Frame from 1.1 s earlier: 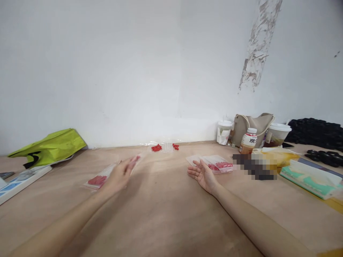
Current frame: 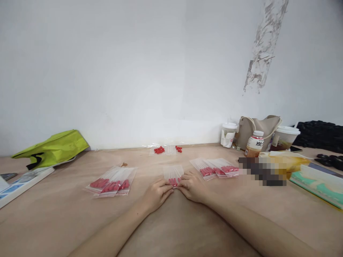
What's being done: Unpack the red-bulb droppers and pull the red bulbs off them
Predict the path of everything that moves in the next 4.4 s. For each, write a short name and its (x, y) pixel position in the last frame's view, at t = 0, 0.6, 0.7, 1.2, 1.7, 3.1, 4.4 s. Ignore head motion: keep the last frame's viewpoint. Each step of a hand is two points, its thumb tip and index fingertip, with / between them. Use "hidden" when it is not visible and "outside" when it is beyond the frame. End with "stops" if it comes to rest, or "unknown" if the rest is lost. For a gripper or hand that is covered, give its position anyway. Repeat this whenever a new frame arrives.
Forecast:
clear zip bag: (173, 176) (173, 178) (172, 178) (172, 176) (172, 176) (173, 186) (172, 186)
left hand: (173, 190)/(177, 189) (172, 189)/(169, 193) (171, 189)/(169, 193) (172, 190)/(176, 188) (171, 186)/(174, 187) (168, 189)/(170, 181) (168, 188)/(171, 180)
right hand: (178, 187)/(177, 191) (175, 188)/(174, 190) (175, 187)/(173, 191) (175, 186)/(174, 190) (175, 186)/(174, 188) (187, 180)/(187, 182) (180, 190)/(179, 186)

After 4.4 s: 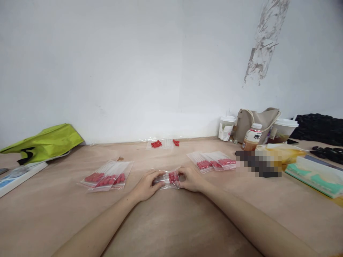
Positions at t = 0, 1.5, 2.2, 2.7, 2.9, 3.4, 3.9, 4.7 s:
clear zip bag: (168, 180) (162, 177) (162, 176) (162, 177) (162, 178) (167, 183) (168, 183) (162, 176)
bunch of red-bulb droppers: (172, 178) (190, 167) (188, 168) (189, 168) (189, 168) hidden hidden (190, 170)
bunch of red-bulb droppers: hidden (164, 173) (164, 173) (164, 173) (164, 173) (164, 173) (172, 182) (197, 150)
left hand: (165, 182)/(167, 174) (157, 176)/(159, 172) (158, 177)/(160, 173) (160, 182)/(165, 172) (159, 183)/(164, 170) (163, 187)/(166, 173) (165, 189)/(170, 175) (160, 179)/(160, 169)
right hand: (177, 183)/(176, 179) (190, 168)/(189, 169) (188, 170)/(191, 169) (187, 169)/(189, 163) (187, 167)/(189, 163) (174, 184)/(174, 177) (175, 186)/(176, 179) (201, 153)/(199, 151)

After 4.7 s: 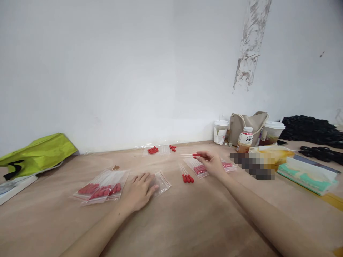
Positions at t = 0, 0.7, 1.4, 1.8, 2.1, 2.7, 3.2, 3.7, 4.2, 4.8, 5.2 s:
clear zip bag: (159, 183) (155, 191) (123, 168) (115, 171) stops
clear zip bag: (105, 188) (105, 188) (105, 188) (105, 188) (104, 190) (155, 185) (158, 183) (159, 183) (159, 181) (158, 183) (159, 185)
bunch of red-bulb droppers: (193, 155) (191, 175) stops
left hand: (158, 187)/(158, 176) (149, 184)/(147, 183) (119, 164)/(120, 163) (113, 170)/(111, 170) (101, 202)/(105, 196) (165, 193)/(165, 196) (156, 197)/(159, 197) (162, 194)/(159, 199) (163, 190)/(163, 194) (163, 191)/(164, 198) (158, 188)/(159, 194)
right hand: (197, 158)/(195, 155) (197, 178)/(188, 177) (195, 179)/(191, 175) (195, 179)/(192, 174) (195, 178)/(192, 173) (189, 185)/(187, 182) (170, 191)/(170, 192) (171, 191)/(168, 195) (169, 190)/(168, 193) (166, 193)/(165, 196) (166, 197)/(166, 199)

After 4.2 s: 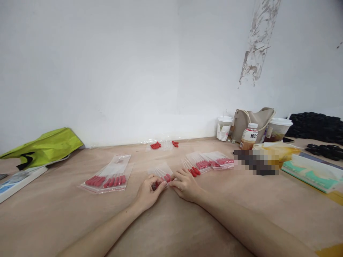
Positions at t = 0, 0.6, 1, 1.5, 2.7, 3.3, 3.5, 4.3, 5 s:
clear zip bag: (162, 174) (161, 176) (161, 178) (163, 183) (161, 189) (161, 189) (162, 189) (163, 188) (163, 184)
bunch of red-bulb droppers: hidden hidden hidden hidden (165, 185) (165, 185) (165, 185) (171, 182) (174, 175)
left hand: (166, 183)/(165, 187) (165, 184)/(166, 190) (161, 181)/(162, 187) (157, 181)/(160, 171) (161, 198)/(164, 182) (160, 198)/(163, 181) (160, 198)/(163, 181) (160, 197)/(162, 180) (158, 193)/(161, 178)
right hand: (171, 183)/(170, 186) (168, 186)/(167, 189) (168, 190)/(168, 192) (173, 187)/(175, 191) (170, 191)/(170, 184) (170, 192)/(169, 182) (171, 190)/(170, 181) (171, 183)/(174, 178) (174, 172)/(176, 173)

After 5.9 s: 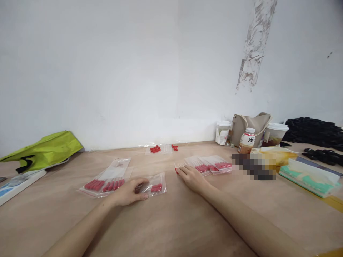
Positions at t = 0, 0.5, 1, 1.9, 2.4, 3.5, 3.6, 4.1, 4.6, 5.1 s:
clear zip bag: (152, 186) (153, 185) (154, 186) (158, 192) (157, 192) (137, 186) (134, 183) (115, 170) (112, 170) (112, 170)
clear zip bag: (116, 183) (116, 183) (116, 183) (116, 183) (116, 183) (116, 183) (116, 183) (116, 183) (135, 182) (154, 182)
bunch of red-bulb droppers: (178, 170) (177, 173) (175, 177) (177, 174) stops
bunch of red-bulb droppers: (154, 188) (154, 188) (154, 188) (164, 193) (177, 181) (187, 174) (188, 174) (188, 173) (188, 174) (185, 176)
left hand: (147, 196)/(150, 181) (155, 191)/(157, 181) (153, 191)/(157, 182) (158, 198)/(164, 183) (155, 201)/(159, 185) (141, 181)/(139, 168) (138, 178)/(135, 166) (115, 166)/(111, 161) unknown
right hand: (180, 175)/(177, 173) (178, 179)/(178, 179) (178, 183)/(178, 179) (165, 198)/(163, 194) (185, 182)/(181, 179) (184, 173)/(186, 174) (185, 173)/(187, 174) (186, 172)/(187, 174) (186, 173)/(187, 174) (182, 178)/(182, 178)

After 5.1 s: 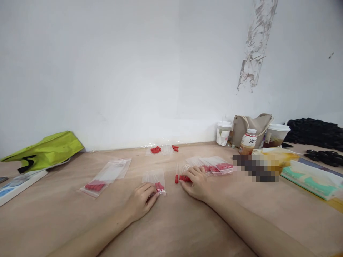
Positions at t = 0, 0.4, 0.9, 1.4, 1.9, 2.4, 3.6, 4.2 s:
clear zip bag: (154, 183) (156, 183) (159, 182) (159, 181) (159, 183) (157, 183) (157, 199) (157, 198)
left hand: (156, 193)/(157, 196) (157, 191)/(157, 197) (164, 189)/(164, 195) (167, 189)/(168, 194) (164, 186)/(165, 191) (165, 190)/(166, 195) (152, 207)/(155, 189) (153, 205)/(157, 197)
right hand: (183, 179)/(183, 178) (173, 192)/(171, 193) (173, 188)/(170, 192) (170, 191)/(168, 192) (169, 194)/(167, 199) (171, 192)/(168, 191) (171, 199)/(168, 197) (168, 200)/(166, 193)

